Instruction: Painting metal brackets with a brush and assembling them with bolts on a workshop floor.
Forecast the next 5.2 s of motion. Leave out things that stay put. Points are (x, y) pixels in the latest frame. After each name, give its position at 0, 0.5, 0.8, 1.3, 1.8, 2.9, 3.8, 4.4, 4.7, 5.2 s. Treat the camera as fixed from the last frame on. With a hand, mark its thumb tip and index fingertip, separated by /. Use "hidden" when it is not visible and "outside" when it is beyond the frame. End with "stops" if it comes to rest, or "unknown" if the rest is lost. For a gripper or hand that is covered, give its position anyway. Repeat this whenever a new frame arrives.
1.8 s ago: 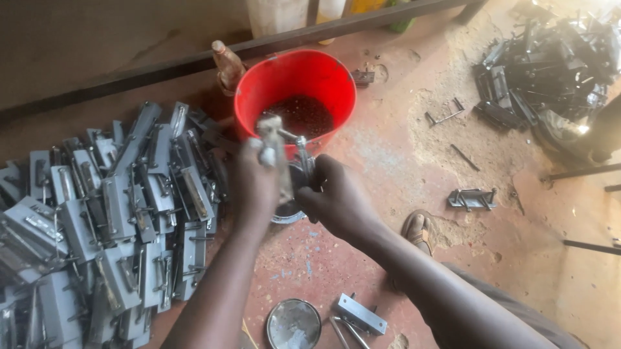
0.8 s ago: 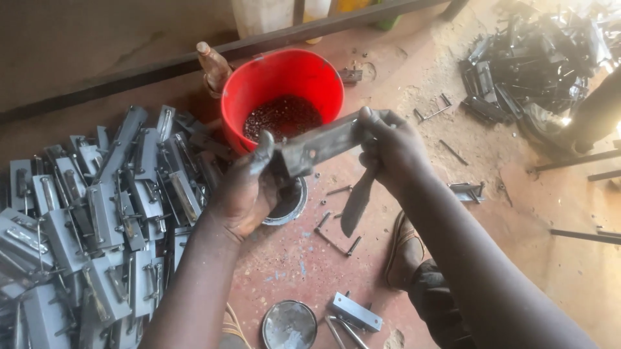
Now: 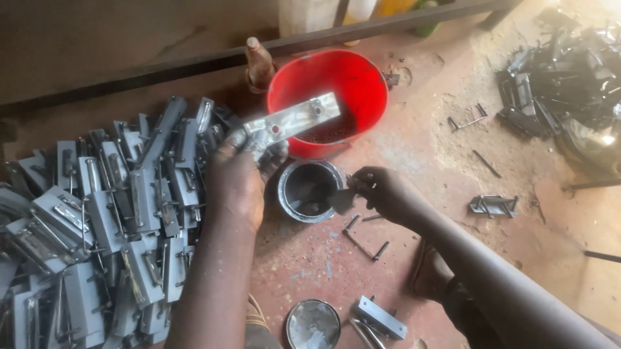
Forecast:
metal angle bracket: (292, 120) (248, 107) (258, 109) (268, 112) (348, 150) (336, 141) (330, 154) (303, 142) (301, 142) (309, 146)
paintbrush: (347, 197) (347, 188) (347, 182) (347, 170) (373, 125) (382, 111) (351, 127) (362, 132) (394, 123) (391, 131)
left hand: (259, 130)/(256, 119) (223, 123)/(227, 111) (232, 125)/(230, 120) (234, 130)/(228, 120) (317, 157)/(316, 143) (302, 154)/(303, 145) (287, 154)/(286, 154) (263, 145)/(261, 149) (262, 148)/(262, 143) (267, 142)/(269, 144)
right hand: (350, 185)/(350, 186) (303, 200)/(299, 187) (310, 183)/(307, 171) (386, 155)/(375, 158) (420, 114)/(401, 126) (439, 102)/(423, 114) (390, 116)/(379, 128) (395, 119)/(384, 128) (429, 112)/(413, 120) (424, 119)/(410, 126)

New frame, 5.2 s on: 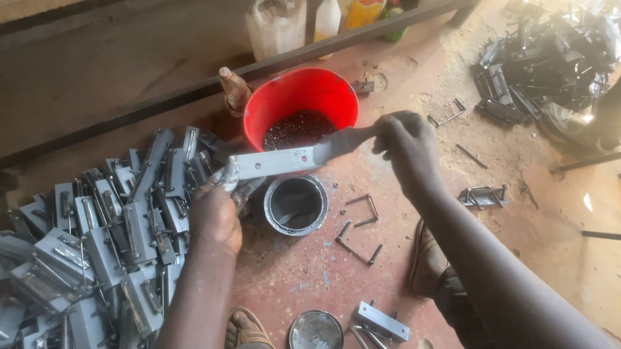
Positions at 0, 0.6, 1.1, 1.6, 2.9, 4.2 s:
metal angle bracket: (277, 162) (278, 161) (267, 154) (281, 158) (280, 165) (282, 186)
paintbrush: (351, 139) (344, 121) (349, 116) (316, 128) (378, 149) (300, 165)
left hand: (235, 163)/(239, 165) (238, 164)/(241, 163) (228, 162)/(230, 159) (242, 163)/(248, 160) (254, 178)/(259, 173) (242, 183)/(242, 177)
right hand: (378, 125)/(369, 132) (379, 110)/(365, 119) (385, 106)/(369, 115) (356, 117)/(340, 125) (400, 130)/(392, 137) (324, 146)/(318, 149)

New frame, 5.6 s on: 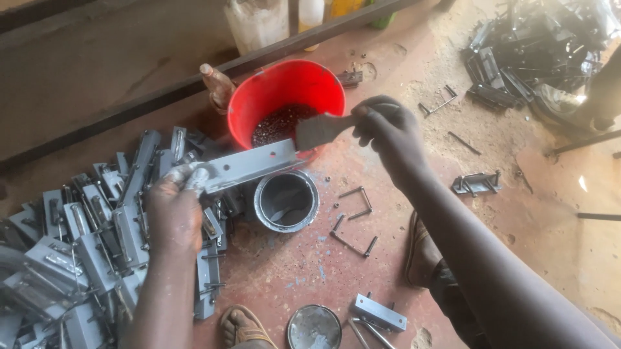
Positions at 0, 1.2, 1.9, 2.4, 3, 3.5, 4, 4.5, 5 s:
metal angle bracket: (249, 167) (282, 179) (262, 178) (263, 174) (243, 169) (263, 168) (270, 186) (238, 168) (275, 193)
paintbrush: (330, 127) (298, 170) (350, 158) (302, 168) (341, 152) (304, 144) (348, 117) (346, 109) (289, 139)
left hand: (203, 174)/(205, 166) (257, 184)/(258, 182) (216, 176)/(220, 173) (224, 170)/(227, 170) (191, 170)/(193, 165) (217, 172)/(220, 165) (235, 191)/(239, 182) (222, 186)/(227, 178) (240, 188)/(243, 179)
right hand: (355, 114)/(349, 114) (322, 144)/(320, 157) (364, 136)/(358, 145) (331, 141)/(326, 154) (364, 132)/(359, 138) (333, 127)/(327, 131) (374, 102)/(366, 108) (381, 97)/(369, 102) (330, 128)/(324, 135)

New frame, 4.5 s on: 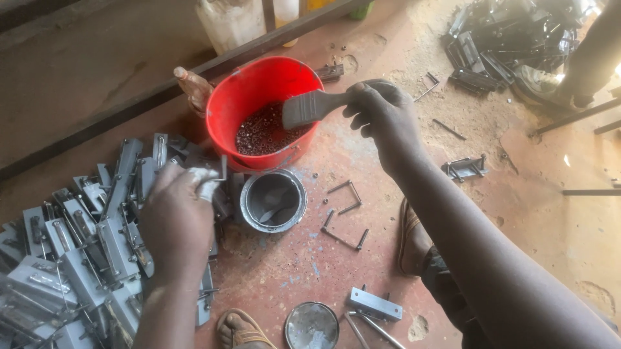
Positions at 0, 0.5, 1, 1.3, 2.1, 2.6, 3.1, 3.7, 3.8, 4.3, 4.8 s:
metal angle bracket: (215, 172) (255, 194) (239, 190) (237, 177) (238, 183) (250, 193) (246, 189) (255, 180) stops
paintbrush: (320, 104) (266, 138) (288, 142) (274, 165) hidden hidden (378, 170) (349, 204) (352, 204) (347, 201) (334, 193)
narrow U-shaped bolt: (353, 193) (353, 193) (353, 193) (353, 193) (349, 191) (345, 195) (323, 146) (237, 198) (241, 197) (231, 205) (229, 208)
left hand: (200, 191)/(205, 182) (218, 191)/(221, 182) (199, 180)/(194, 174) (194, 178)/(189, 172) (192, 175)/(195, 170) (213, 179)/(213, 174) (205, 183)/(211, 169) (225, 172)/(228, 159) (219, 171)/(223, 157) (217, 171)/(220, 156) (223, 170)/(227, 155)
right hand: (354, 89)/(344, 95) (306, 125)/(302, 132) (316, 131)/(313, 135) (297, 146)/(296, 151) (351, 199)/(356, 199) (354, 195)/(358, 200) (343, 134)/(341, 138) (298, 159)/(297, 168) (297, 160)/(297, 169) (288, 158)/(292, 168) (283, 167)/(288, 175)

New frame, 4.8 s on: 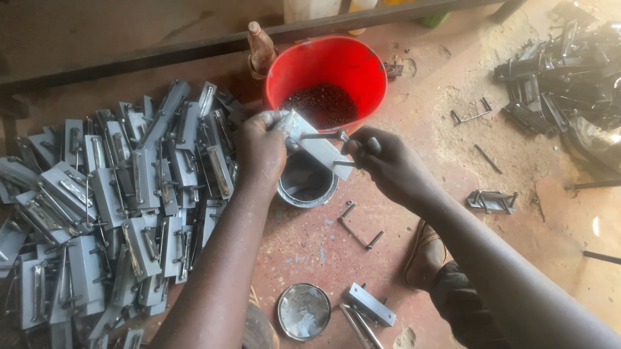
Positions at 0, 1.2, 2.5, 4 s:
metal angle bracket: (316, 145) (321, 197) (330, 149) (306, 175)
paintbrush: (388, 179) (399, 207) (373, 226) (359, 147)
narrow U-shaped bolt: (348, 146) (355, 196) hidden hidden
left hand: (292, 126)/(297, 114) (310, 150)/(317, 138) (340, 156)/(340, 174) (300, 176)/(275, 196)
right hand: (347, 141)/(346, 151) (355, 181)/(346, 189) (336, 170)/(330, 181) (365, 141)/(359, 144)

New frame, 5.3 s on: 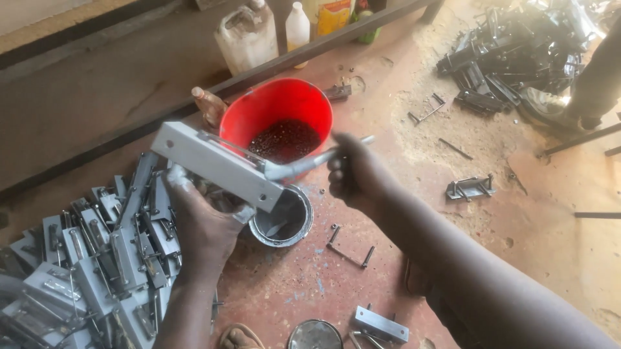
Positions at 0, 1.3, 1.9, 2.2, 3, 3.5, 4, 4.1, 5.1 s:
metal angle bracket: (217, 167) (214, 166) (328, 220) (290, 192) (278, 189) (294, 184) (296, 180) (297, 186) (313, 196)
paintbrush: (306, 165) (295, 191) (335, 133) (374, 172) (383, 186) (392, 199) (370, 210) (369, 218) (377, 222)
narrow U-shaped bolt: (229, 145) (230, 151) (316, 250) hidden hidden (298, 213) (300, 208) (300, 212) (306, 227)
wide U-shaped bolt: (346, 255) (346, 255) (346, 255) (346, 255) (349, 231) (335, 184) (317, 182) (315, 186) (300, 202)
left hand: (259, 199)/(192, 158) (237, 202)/(189, 165) (320, 254)/(297, 192) (301, 225)/(265, 182) (287, 222)/(256, 174) (295, 222)/(274, 175) (298, 219)/(278, 172) (298, 223)/(278, 175) (307, 231)/(290, 186)
right hand: (335, 132)/(338, 156) (318, 154)/(318, 163) (347, 112)/(346, 119) (364, 130)/(367, 141) (353, 225)/(354, 226) (359, 143)/(361, 161) (330, 166)/(329, 173) (332, 172)/(326, 177) (305, 196)/(320, 197)

